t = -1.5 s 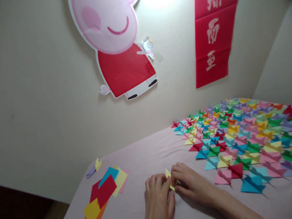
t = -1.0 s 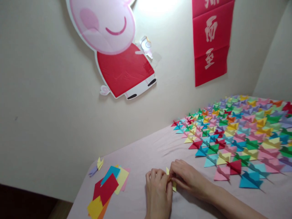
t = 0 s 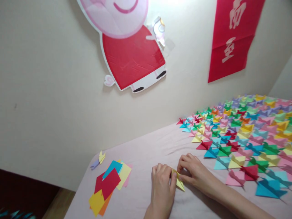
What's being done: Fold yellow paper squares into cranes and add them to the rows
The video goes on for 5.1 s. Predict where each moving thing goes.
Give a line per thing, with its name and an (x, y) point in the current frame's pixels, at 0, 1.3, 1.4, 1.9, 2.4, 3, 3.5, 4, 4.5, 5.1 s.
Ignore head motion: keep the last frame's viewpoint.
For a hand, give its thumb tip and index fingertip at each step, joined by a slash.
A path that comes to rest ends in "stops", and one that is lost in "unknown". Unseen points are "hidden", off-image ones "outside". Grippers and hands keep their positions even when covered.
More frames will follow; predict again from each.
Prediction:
pale yellow folded origami paper: (178, 181) (178, 181) (179, 181) (178, 180) (175, 166) (177, 173) (176, 171) (178, 171) stops
left hand: (172, 173)/(176, 179) (174, 171)/(175, 175) (176, 173)/(175, 175) (171, 169)/(175, 177) (177, 172)/(173, 161) (177, 175)/(173, 161) (193, 200)/(177, 177) (200, 202)/(178, 173) (200, 200)/(178, 172) (200, 202)/(177, 171)
right hand: (179, 175)/(179, 176) (176, 171)/(178, 174) (176, 171)/(178, 175) (179, 171)/(179, 175) (179, 165)/(181, 169) (176, 169)/(175, 174) (177, 169)/(175, 172) (178, 161)/(180, 168) (181, 159)/(182, 163) (178, 162)/(178, 166)

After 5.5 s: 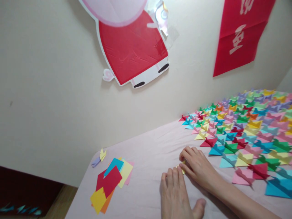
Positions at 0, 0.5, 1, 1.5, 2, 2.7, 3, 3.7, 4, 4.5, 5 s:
left hand: (204, 199)/(180, 169) (196, 199)/(185, 172) (194, 199)/(183, 172) (209, 207)/(185, 172) (208, 208)/(184, 172) (192, 215)/(172, 182) (209, 201)/(184, 170) (201, 200)/(183, 171) (198, 201)/(178, 178) (182, 174)/(181, 172) (180, 173)/(181, 172)

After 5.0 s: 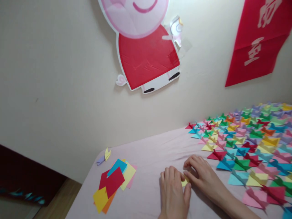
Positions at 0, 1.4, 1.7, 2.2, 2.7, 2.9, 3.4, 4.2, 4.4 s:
pale yellow folded origami paper: (184, 182) (183, 180) (183, 179) (184, 177) (182, 178) (182, 178) (182, 178) (179, 168) (181, 167)
left hand: (184, 183)/(185, 183) (183, 182)/(184, 178) (183, 181)/(184, 179) (180, 176)/(182, 176) (183, 177)/(182, 178) (180, 177)/(181, 179) (178, 176)/(180, 180) (173, 168)/(175, 173) (175, 169)/(176, 174)
right hand: (187, 169)/(187, 171) (193, 174)/(187, 178) (194, 176)/(187, 178) (194, 176)/(184, 174) (191, 175)/(184, 176) (188, 173)/(185, 177) (184, 172)/(184, 177) (182, 167)/(186, 171) (179, 169)/(183, 175)

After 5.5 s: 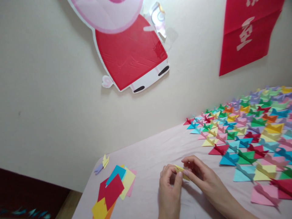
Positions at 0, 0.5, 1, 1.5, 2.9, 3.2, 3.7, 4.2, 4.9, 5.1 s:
pale yellow folded origami paper: (182, 171) (184, 172) (185, 175) (181, 172) (184, 174) (183, 173) (181, 174) (185, 185) (186, 186) (187, 188)
left hand: (180, 170)/(182, 177) (182, 171)/(182, 177) (184, 172)/(186, 180) (179, 171)/(180, 176) (182, 171)/(182, 175) (181, 171)/(181, 176) (177, 169)/(178, 172) (178, 172)/(181, 177) (185, 199)/(186, 187) (187, 197)/(185, 187)
right hand: (183, 169)/(181, 166) (182, 169)/(184, 175) (182, 169)/(185, 175) (183, 169)/(185, 174) (184, 171)/(186, 173) (184, 170)/(186, 174) (182, 171)/(186, 178) (183, 174)/(188, 181) (187, 175)/(187, 179) (186, 176)/(184, 182)

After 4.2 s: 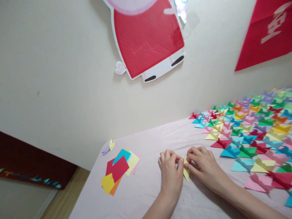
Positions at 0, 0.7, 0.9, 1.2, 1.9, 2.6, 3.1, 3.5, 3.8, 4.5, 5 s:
left hand: (180, 159)/(182, 163) (184, 181)/(186, 172) (185, 180)/(185, 172) (186, 183)/(186, 172) (187, 186)/(187, 174) (183, 184)/(189, 178) (183, 186)/(191, 175) (182, 186)/(189, 176) (182, 187)/(187, 180) (183, 187)/(187, 179) (183, 187)/(188, 181)
right hand: (184, 161)/(189, 167) (188, 162)/(187, 166) (187, 163)/(184, 167) (187, 164)/(181, 166) (186, 164)/(183, 162) (188, 166)/(181, 160) (193, 177)/(181, 161) (191, 172)/(184, 168) (187, 166)/(185, 168) (191, 167)/(185, 165) (186, 163)/(184, 168)

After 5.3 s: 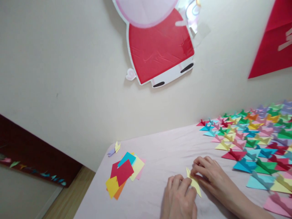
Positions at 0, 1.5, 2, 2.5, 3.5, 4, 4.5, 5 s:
pale yellow folded origami paper: (193, 182) (200, 178) (200, 179) (200, 177) (199, 177) (198, 176) (194, 171) (194, 170)
left hand: (191, 199)/(194, 195) (198, 201)/(204, 194) (197, 201)/(205, 188) (200, 201)/(206, 194) (198, 202)/(205, 197) (196, 181)/(196, 174) (193, 172)/(190, 164) (191, 167)/(192, 169)
right hand: (194, 173)/(193, 179) (212, 189)/(209, 198) unknown

